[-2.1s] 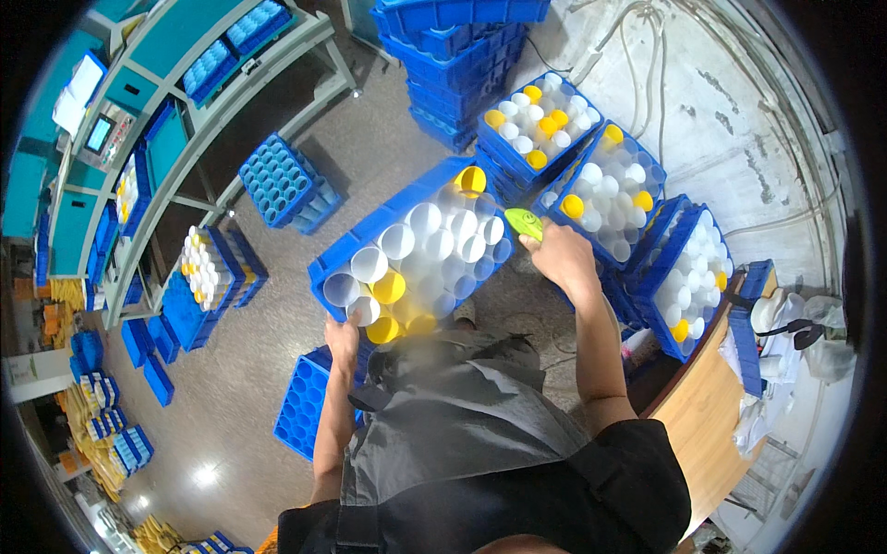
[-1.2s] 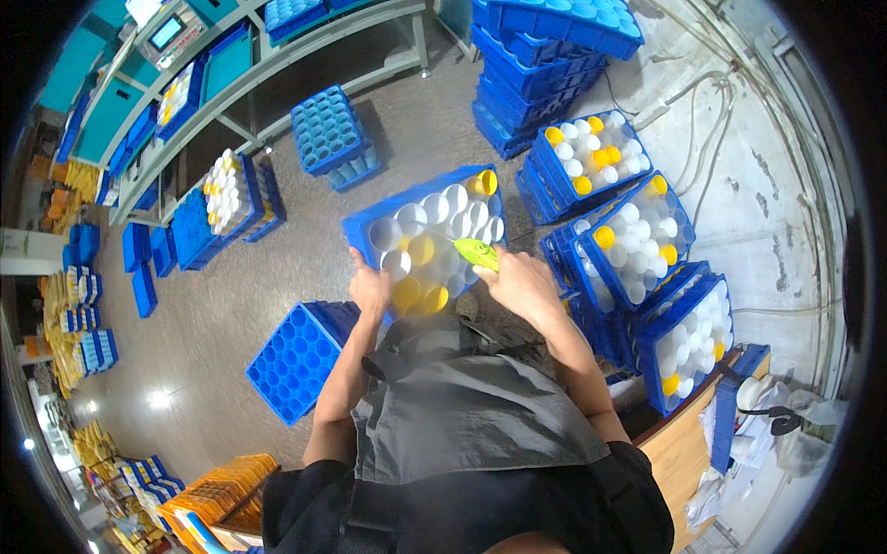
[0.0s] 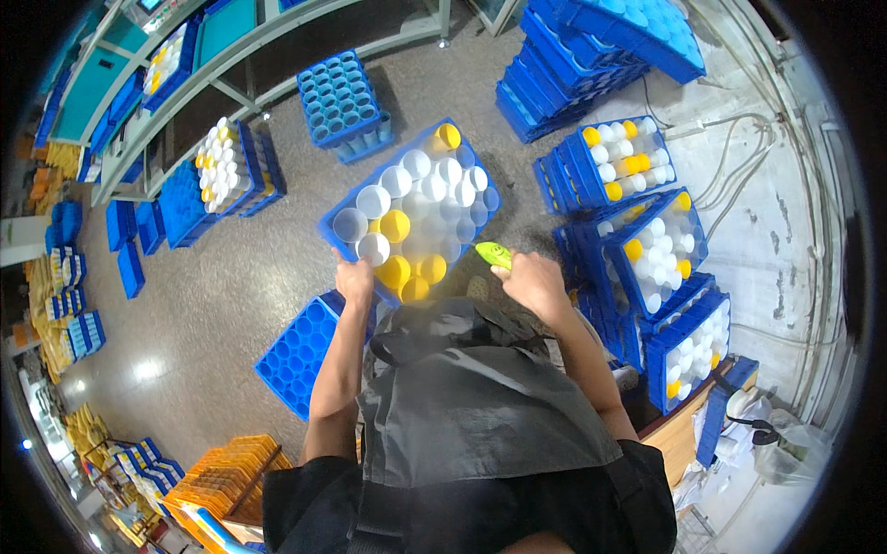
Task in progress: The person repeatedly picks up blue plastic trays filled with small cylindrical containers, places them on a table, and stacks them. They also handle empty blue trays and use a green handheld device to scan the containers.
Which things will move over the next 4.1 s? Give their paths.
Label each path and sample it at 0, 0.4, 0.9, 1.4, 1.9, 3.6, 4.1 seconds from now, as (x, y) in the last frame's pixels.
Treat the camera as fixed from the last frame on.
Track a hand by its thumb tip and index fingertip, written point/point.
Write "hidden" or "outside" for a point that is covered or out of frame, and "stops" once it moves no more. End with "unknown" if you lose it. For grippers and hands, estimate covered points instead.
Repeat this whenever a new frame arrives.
blue tray of white and yellow cups: (413, 215) (406, 193) (430, 198) (451, 213) (441, 203) (305, 162) (224, 62)
green air blow gun: (495, 255) (522, 184) (566, 222) (590, 241) (562, 278) (412, 78) (378, 31)
left hand: (368, 257)/(340, 253) (350, 251)/(345, 251) (364, 263)/(360, 253) (387, 282)/(379, 270) (387, 263)/(377, 256) (258, 214)/(260, 214) (213, 108)/(218, 109)
right hand: (500, 270)/(515, 265) (520, 196)/(537, 200) (566, 236)/(581, 238) (590, 255)/(601, 256) (567, 291)/(576, 287) (418, 93)/(439, 85) (374, 37)/(394, 32)

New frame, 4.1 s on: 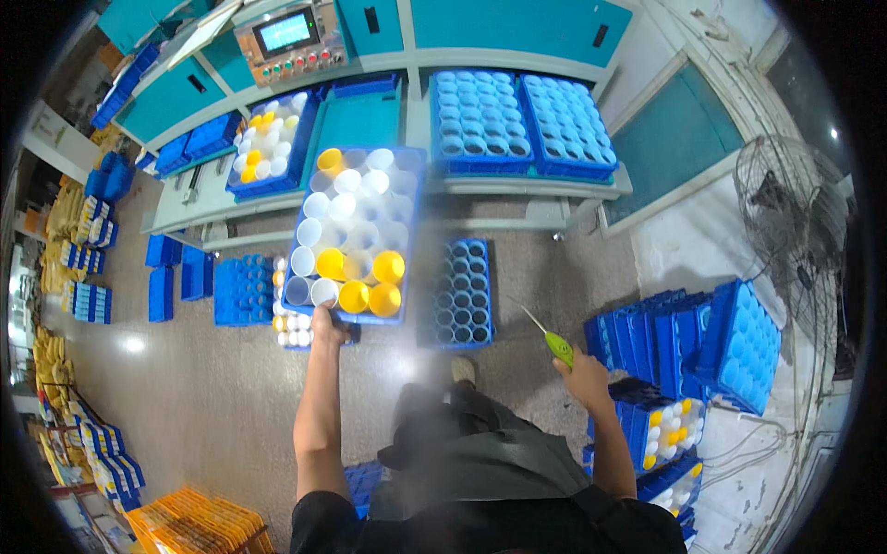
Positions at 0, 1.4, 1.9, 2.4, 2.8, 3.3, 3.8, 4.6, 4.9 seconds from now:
blue tray of white and yellow cups: (355, 233) (352, 112) stops
green air blow gun: (560, 348) (454, 280) (497, 403) (509, 532) (597, 530) (673, 514) hidden hidden hidden
left hand: (331, 298)/(333, 293) (302, 88)/(287, 78) (438, 347)/(445, 340) (476, 378)/(470, 373) (514, 383)/(511, 379) (553, 407)/(550, 400) (454, 464)/(448, 466) (418, 275)/(401, 270) (473, 142)/(453, 132)
right hand: (557, 364)/(572, 355) (440, 291)/(461, 289) (484, 404)/(497, 409) (490, 529)/(493, 532) (581, 542)/(587, 540) (659, 510)/(660, 510) (570, 391)/(570, 387) (585, 142)/(582, 136) (578, 142)/(579, 140)

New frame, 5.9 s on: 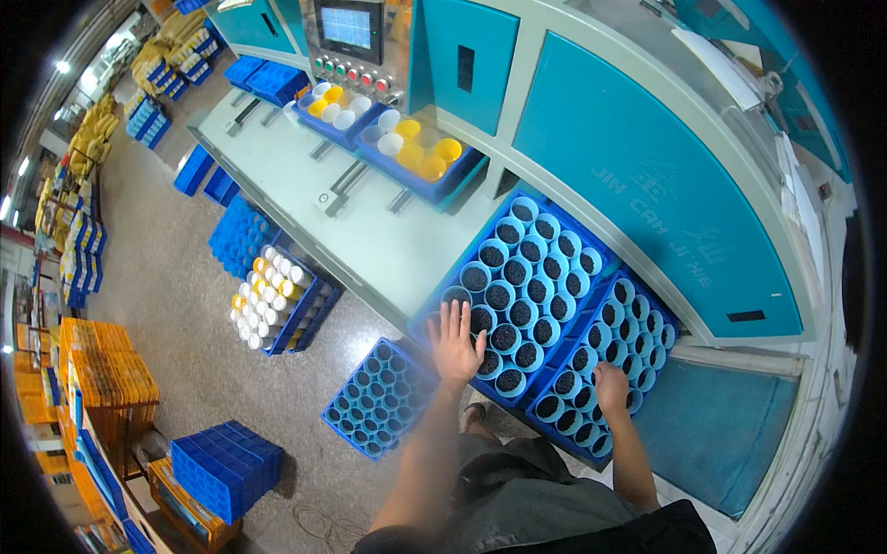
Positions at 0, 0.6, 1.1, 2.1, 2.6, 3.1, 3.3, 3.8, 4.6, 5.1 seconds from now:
bunch of filled light blue cups: (496, 328) (496, 328) (496, 328) (491, 327) (474, 377) (358, 433) (361, 425) stops
bunch of filled light blue cups: (541, 249) (541, 249) (541, 249) (541, 249) (541, 249) (541, 249) (540, 250) (540, 252) (539, 256) (486, 360)
left hand: (483, 332)/(466, 304) (480, 331)/(465, 302) (478, 330)/(464, 301) (452, 322)/(486, 300) (447, 386)/(471, 364) (342, 435)/(356, 421) (340, 425)/(356, 413) (340, 426)/(356, 408) (517, 246)/(538, 229) (451, 373)/(482, 349)
right hand: (600, 369)/(602, 370) (602, 366)/(605, 368) (635, 347)/(631, 345) (495, 358)/(515, 319) (493, 417)/(513, 384) (366, 456)/(383, 435) (363, 446)/(380, 430) (372, 446)/(384, 430) (546, 284)/(564, 251) (507, 409)/(530, 372)

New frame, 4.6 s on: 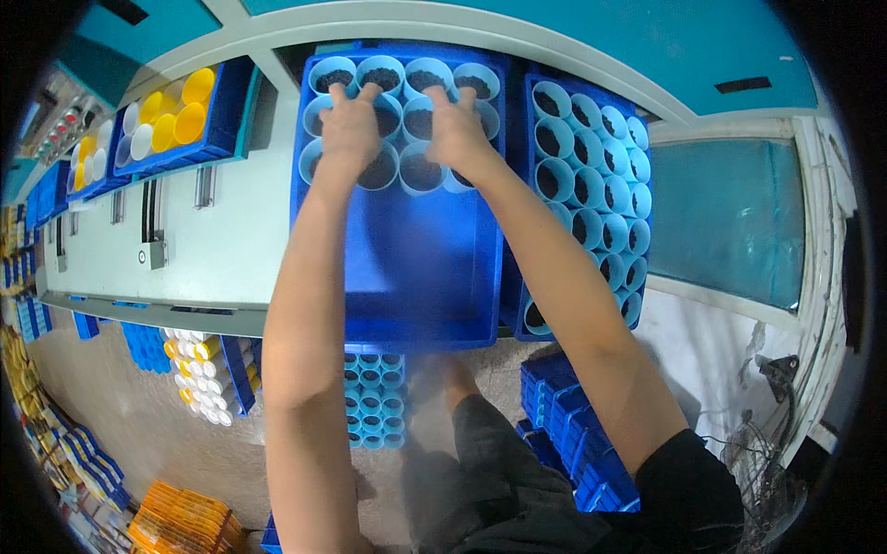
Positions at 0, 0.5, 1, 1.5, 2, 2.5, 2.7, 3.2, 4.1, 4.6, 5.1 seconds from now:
bunch of filled light blue cups: (399, 122) (404, 368) (376, 404) (357, 363) stops
bunch of filled light blue cups: (599, 270) (599, 270) (599, 270) (599, 270) (599, 270) (582, 267) (612, 310) (398, 457) (354, 435) stops
bunch of filled light blue cups: (589, 150) (589, 150) (589, 150) (589, 150) (589, 150) (589, 150) (589, 150) (589, 150) (589, 150) (590, 154) (601, 179)
left hand: (360, 130)/(376, 89) (370, 416)/(380, 376) (357, 423)/(361, 398) (334, 379)/(332, 345) (523, 364)/(539, 337) (582, 266)/(585, 248) (608, 332)/(620, 305) (383, 470)/(385, 448) (372, 443)/(367, 420) (577, 166)/(590, 128) (592, 195)/(606, 159)
right hand: (435, 152)/(431, 94) (489, 395)/(488, 355) (407, 421)/(401, 393) (374, 384)/(373, 353) (548, 370)/(555, 353) (608, 288)/(615, 246) (638, 344)/(661, 308) (430, 467)/(424, 442) (420, 445)/(419, 424) (611, 177)/(615, 130) (627, 214)/(637, 168)

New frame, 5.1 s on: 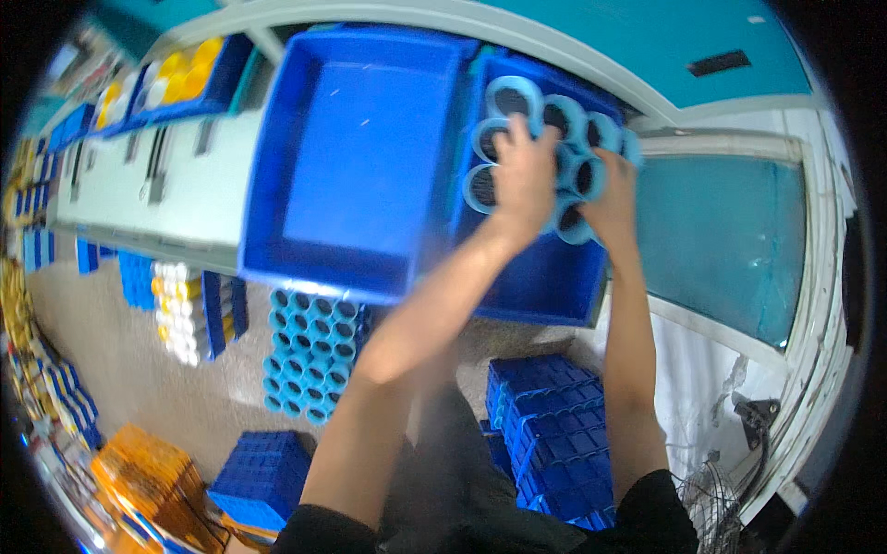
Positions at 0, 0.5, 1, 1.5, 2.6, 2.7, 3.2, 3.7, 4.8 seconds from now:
bunch of filled light blue cups: (547, 155) (406, 419) (309, 336) (308, 324) stops
blue plastic tray: (358, 159) (358, 159) (358, 159) (358, 159) (268, 551) outside outside outside hidden
blue plastic tray: (541, 194) (541, 194) (541, 194) (541, 194) (224, 481) (221, 518) outside outside hidden
left hand: (534, 169)/(552, 134) (383, 436)/(392, 412) (278, 342)/(286, 319) (315, 335)/(304, 303) outside outside outside outside (561, 529)/(563, 513)
right hand: (584, 201)/(595, 151) (448, 454)/(454, 423) (325, 357)/(332, 326) (368, 345)/(369, 322) (280, 516)/(267, 511) (270, 540)/(260, 538) outside outside outside

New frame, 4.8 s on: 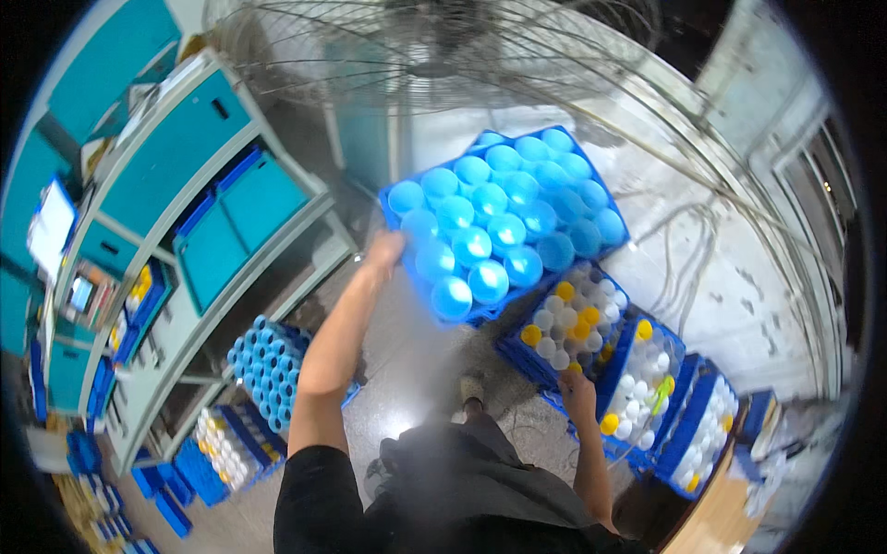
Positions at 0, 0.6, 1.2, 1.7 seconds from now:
blue tray of empty light blue cups: (478, 229) (257, 328) (189, 269) (191, 246)
blue tray of empty light blue cups: (565, 201) (486, 216) (316, 223) (248, 204)
left hand: (410, 236)/(409, 235) (265, 404)/(267, 401) (214, 311)/(225, 317) (218, 296)/(223, 304)
right hand: (563, 383)/(565, 378) (532, 254)/(532, 261) (395, 235)/(399, 231) (305, 198)/(311, 195)

